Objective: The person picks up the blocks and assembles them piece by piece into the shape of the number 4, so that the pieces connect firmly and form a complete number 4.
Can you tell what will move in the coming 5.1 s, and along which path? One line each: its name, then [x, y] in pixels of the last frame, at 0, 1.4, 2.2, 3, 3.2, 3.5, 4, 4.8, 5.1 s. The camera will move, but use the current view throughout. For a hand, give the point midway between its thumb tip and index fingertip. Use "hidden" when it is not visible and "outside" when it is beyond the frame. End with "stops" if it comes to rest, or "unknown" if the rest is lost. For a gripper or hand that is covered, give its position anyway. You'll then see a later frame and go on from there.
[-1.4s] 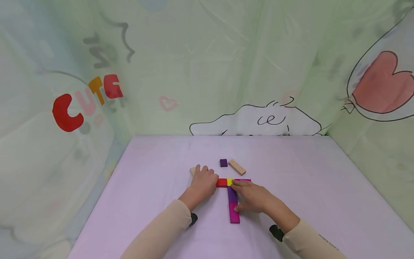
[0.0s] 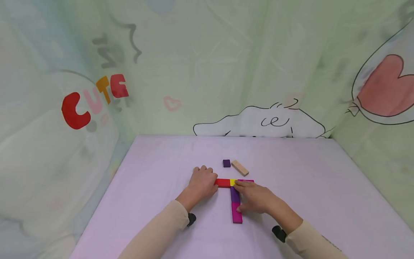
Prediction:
left hand: [225, 183] [217, 185] [218, 183] [221, 181] [221, 181] [221, 181] [222, 181] [211, 175] [211, 175]

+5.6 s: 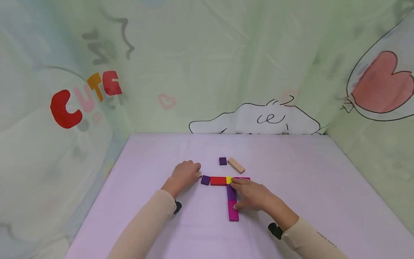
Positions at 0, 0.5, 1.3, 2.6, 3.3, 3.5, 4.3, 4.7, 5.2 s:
plain wooden rectangular block: [199, 173] [200, 172] [202, 170] [203, 166] [203, 165] [204, 165] [207, 165] stops
left hand: [207, 172] [208, 171] [209, 170] [209, 163] [212, 163] [212, 163] [215, 164] stops

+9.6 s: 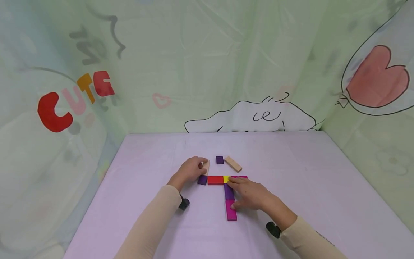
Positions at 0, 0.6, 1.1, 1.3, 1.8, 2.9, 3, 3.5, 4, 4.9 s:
left hand: [217, 165] [222, 169] [232, 184] [225, 177] [221, 171] [220, 175] stops
right hand: [239, 196] [239, 195] [239, 195] [239, 195] [239, 196] [239, 196] [239, 196] [239, 196] [239, 196] [240, 183]

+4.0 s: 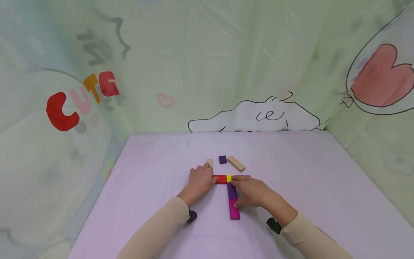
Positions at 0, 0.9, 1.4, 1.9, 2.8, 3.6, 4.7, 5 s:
plain wooden rectangular block: [236, 163] [236, 163] [235, 163] [235, 163] [232, 163] [228, 164] stops
right hand: [242, 195] [243, 182] [250, 168] [250, 167] [244, 170] [239, 170] stops

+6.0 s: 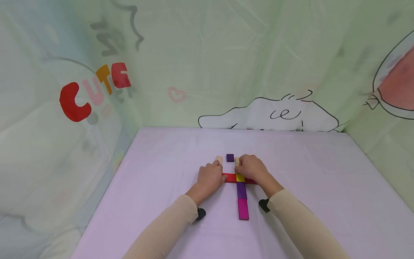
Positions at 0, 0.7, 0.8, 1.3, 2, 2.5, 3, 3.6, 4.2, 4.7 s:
right hand: [248, 170] [248, 168] [248, 167] [246, 161] [246, 160] [241, 156] [240, 158] [238, 156] [236, 153] [234, 153]

